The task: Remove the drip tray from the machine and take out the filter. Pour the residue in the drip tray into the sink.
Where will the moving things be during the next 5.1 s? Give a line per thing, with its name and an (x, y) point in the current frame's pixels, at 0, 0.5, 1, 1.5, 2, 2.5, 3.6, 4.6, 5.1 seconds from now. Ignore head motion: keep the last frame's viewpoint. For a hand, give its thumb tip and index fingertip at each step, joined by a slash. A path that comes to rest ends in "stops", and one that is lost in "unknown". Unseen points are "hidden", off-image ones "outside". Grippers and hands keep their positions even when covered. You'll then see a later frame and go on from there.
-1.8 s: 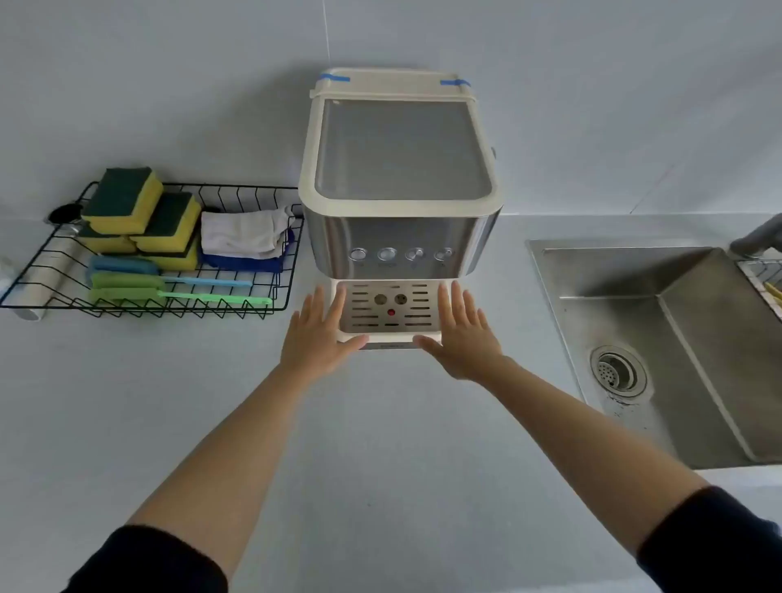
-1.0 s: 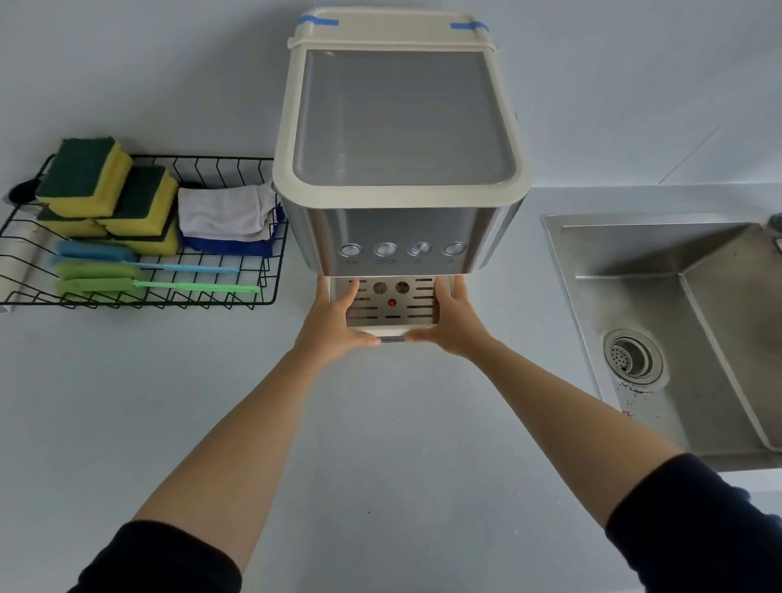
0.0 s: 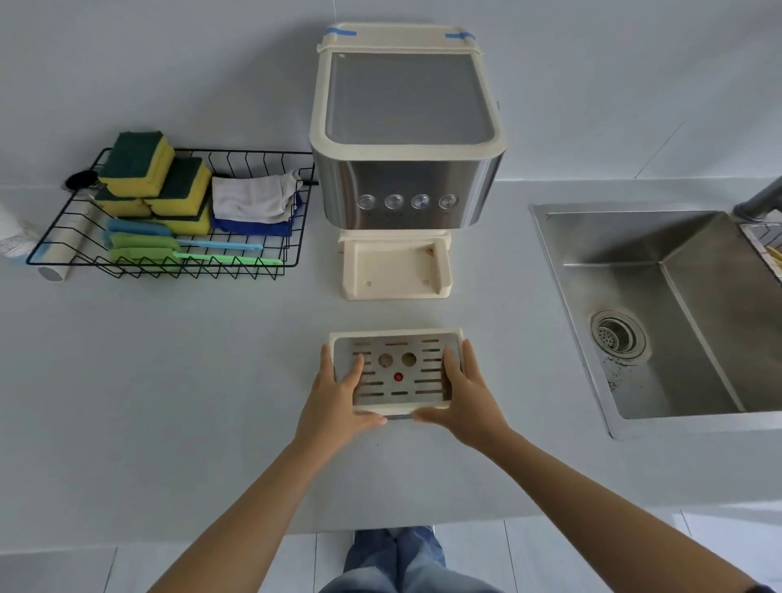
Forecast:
cream plastic drip tray with red float: (397, 372) (396, 401) (397, 404) (397, 404) (397, 404) (397, 404) (397, 404) (397, 400) (422, 364)
slotted metal filter plate: (397, 368) (395, 398) (396, 397) (397, 395) (419, 376) (493, 328) (484, 332) (501, 331) (501, 331)
left hand: (386, 415)/(358, 347) (383, 447)/(357, 376) (386, 417)/(386, 374) (385, 419)/(386, 383) (410, 398)/(414, 357) (484, 344)/(483, 314) (470, 336)/(474, 293) (378, 451)/(352, 365) (396, 408)/(372, 318)
right hand: (410, 412)/(438, 336) (410, 445)/(448, 365) (408, 419)/(408, 382) (408, 425)/(407, 388) (431, 404)/(427, 364) (505, 351)/(504, 320) (488, 353)/(488, 302) (418, 449)/(437, 357) (437, 417)/(489, 321)

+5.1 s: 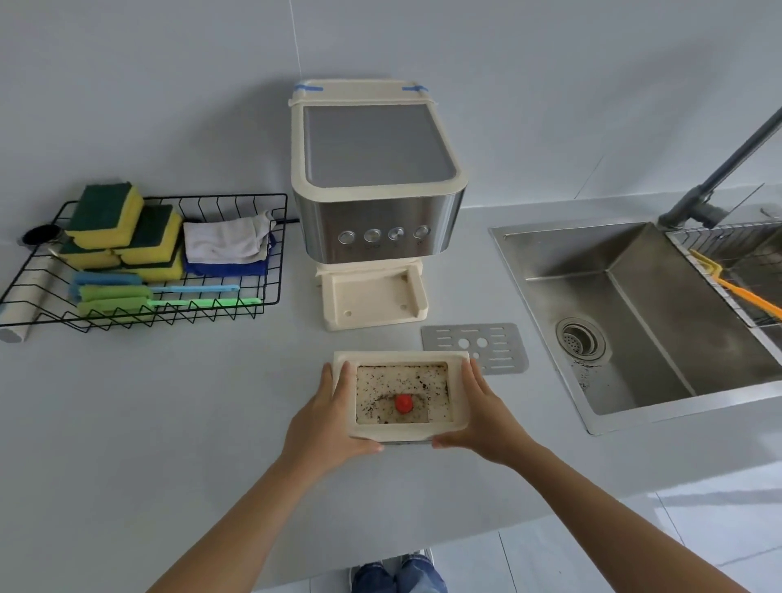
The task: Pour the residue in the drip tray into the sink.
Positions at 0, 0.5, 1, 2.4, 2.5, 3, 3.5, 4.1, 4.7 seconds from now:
cream plastic drip tray with red float: (402, 396) (468, 355) (582, 308) (636, 299) (633, 299) (619, 302) (626, 260) (622, 318) (634, 295)
left hand: (384, 444)/(349, 358) (452, 395)/(418, 308) (589, 344)/(538, 276) (655, 285)/(599, 260) (650, 278)/(592, 259) (638, 272)/(578, 281) (651, 232)/(598, 254) (631, 284)/(597, 311) (644, 259)/(593, 282)
right hand: (425, 446)/(458, 346) (493, 401)/(521, 319) (623, 341)/(625, 271) (682, 299)/(672, 315) (682, 292)/(664, 315) (657, 281)/(656, 309) (675, 241)/(665, 264) (656, 290)/(671, 317) (680, 268)/(682, 294)

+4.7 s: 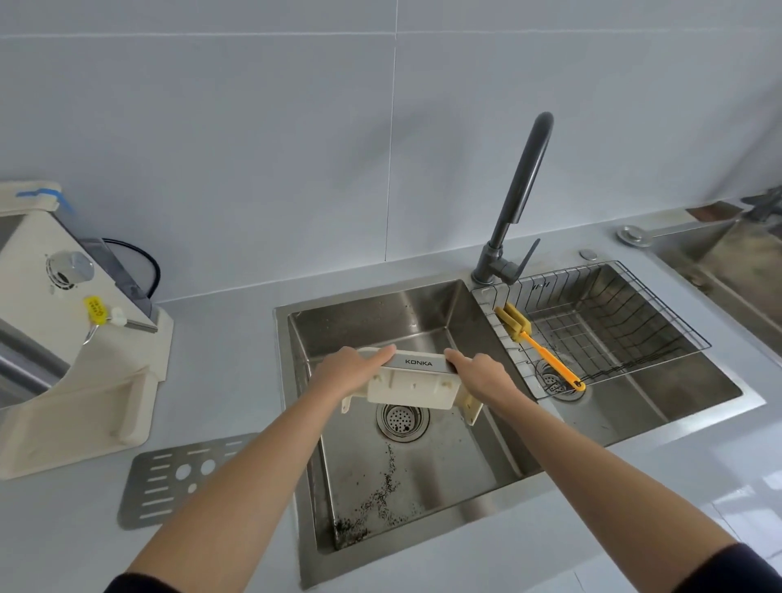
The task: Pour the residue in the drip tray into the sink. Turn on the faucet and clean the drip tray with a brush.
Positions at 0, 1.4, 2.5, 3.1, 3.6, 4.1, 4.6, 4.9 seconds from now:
cream plastic drip tray with red float: (413, 379) (479, 327) (460, 315) (459, 317) (458, 320) (456, 321) (455, 324) (450, 327)
left hand: (393, 346)/(362, 369) (432, 309)/(429, 332) (412, 303)/(410, 314) (411, 304)/(411, 312) (406, 308)/(415, 315) (404, 310)/(412, 317) (403, 313)/(410, 319) (398, 317)/(405, 323)
right hand: (445, 350)/(457, 378) (532, 307)/(514, 308) (519, 242)/(513, 255) (524, 256)/(513, 264) (527, 256)/(515, 266) (528, 255)/(516, 265) (521, 255)/(514, 267) (529, 340)/(534, 337)

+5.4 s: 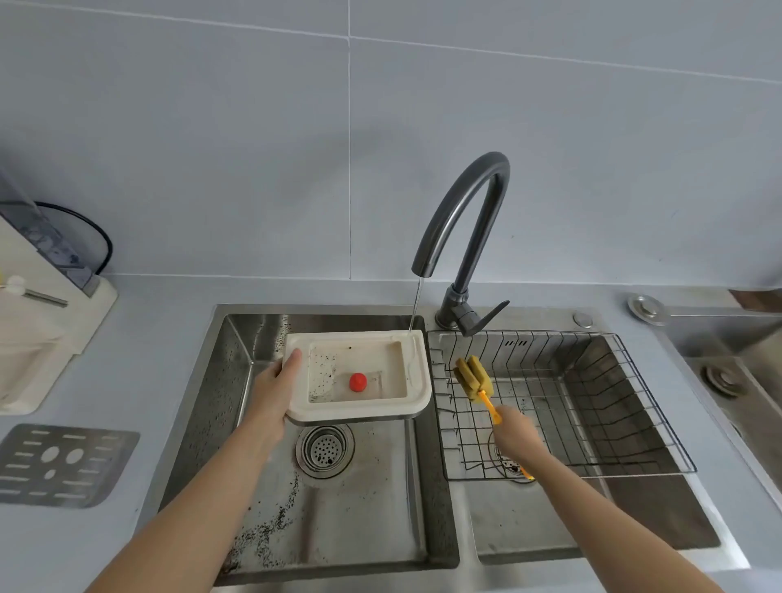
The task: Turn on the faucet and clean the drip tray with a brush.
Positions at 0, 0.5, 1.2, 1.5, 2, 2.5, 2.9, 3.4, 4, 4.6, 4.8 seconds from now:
cream plastic drip tray with red float: (357, 375) (357, 370) (358, 342) (376, 349) (432, 355) (459, 373) (469, 359) (446, 351) (433, 356) (409, 354) (394, 344)
yellow sponge brush with orange handle: (491, 408) (489, 365) (473, 399) (485, 361) (477, 370) (460, 388) (466, 374) (457, 395) (448, 364) (465, 363) (467, 367)
left hand: (297, 349)/(303, 354) (297, 345)/(302, 348) (303, 322)/(304, 324) (321, 325)/(326, 328) (379, 330)/(389, 333) (408, 335)/(417, 343) (416, 322)/(425, 331) (393, 315)/(401, 321) (380, 315)/(393, 320) (362, 321)/(370, 321) (345, 315)/(350, 315)
right hand: (502, 425)/(490, 428) (513, 396)/(496, 370) (514, 424)/(484, 394) (514, 388)/(494, 357) (513, 407)/(488, 360) (497, 413)/(470, 376) (512, 415)/(485, 359) (517, 427)/(471, 375) (508, 379)/(458, 343) (511, 371)/(471, 340) (511, 383)/(474, 356)

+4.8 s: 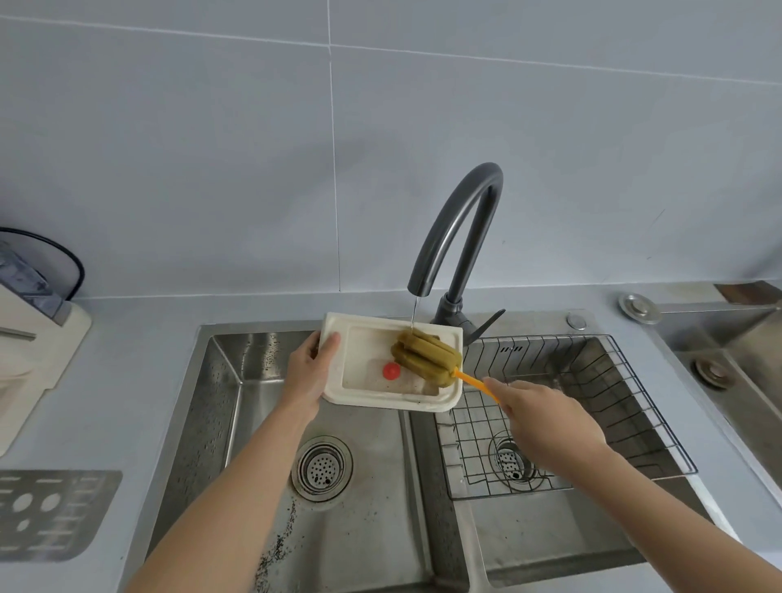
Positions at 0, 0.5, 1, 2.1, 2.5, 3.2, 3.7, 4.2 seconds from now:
cream plastic drip tray with red float: (391, 362) (378, 355) (420, 353) (406, 341) (372, 332) (380, 333) (379, 338) (362, 327)
yellow sponge brush with orange handle: (464, 378) (464, 397) (465, 370) (456, 379) (452, 380) (462, 362) (456, 392) (527, 385)
left hand: (338, 335)/(344, 334) (324, 326)/(327, 321) (370, 312)/(376, 311) (365, 295)/(366, 289) (331, 285)/(332, 285) (342, 294)/(338, 288) (346, 303)/(335, 286) (302, 300)/(312, 304)
right hand: (515, 400)/(475, 372) (505, 412)/(484, 417) (511, 395)/(478, 368) (522, 387)/(466, 350) (517, 386)/(465, 355) (514, 386)/(474, 345) (504, 405)/(464, 376) (562, 406)/(527, 383)

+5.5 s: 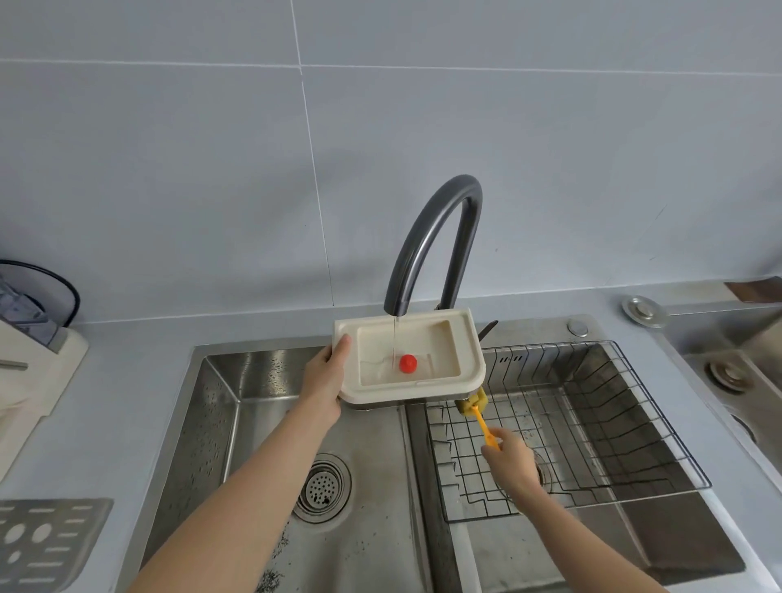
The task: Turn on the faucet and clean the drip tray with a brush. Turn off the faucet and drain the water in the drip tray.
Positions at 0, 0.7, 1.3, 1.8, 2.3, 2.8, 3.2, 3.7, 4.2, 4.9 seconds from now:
cream plastic drip tray with red float: (408, 357) (401, 369) (387, 368) (385, 370) (370, 380) (324, 416) (295, 432) (295, 441) (305, 432) (315, 461)
yellow sponge brush with orange handle: (483, 424) (473, 445) stops
left hand: (349, 335)/(355, 345) (342, 342)/(347, 353) (325, 345)/(330, 355) (323, 347)/(327, 356) (304, 353)/(310, 362) (254, 390)/(271, 401) (256, 498)/(239, 407) (259, 463)/(242, 409) (263, 414)/(257, 416) (277, 432)/(265, 457)
right hand: (486, 448)/(485, 431) (465, 433)/(481, 420) (472, 313)/(482, 320) (474, 302)/(483, 312) (411, 432)/(436, 333) (359, 471)/(371, 369) (336, 487)/(345, 390) (334, 477)/(330, 429) (345, 424)/(355, 446) (345, 429)/(366, 462)

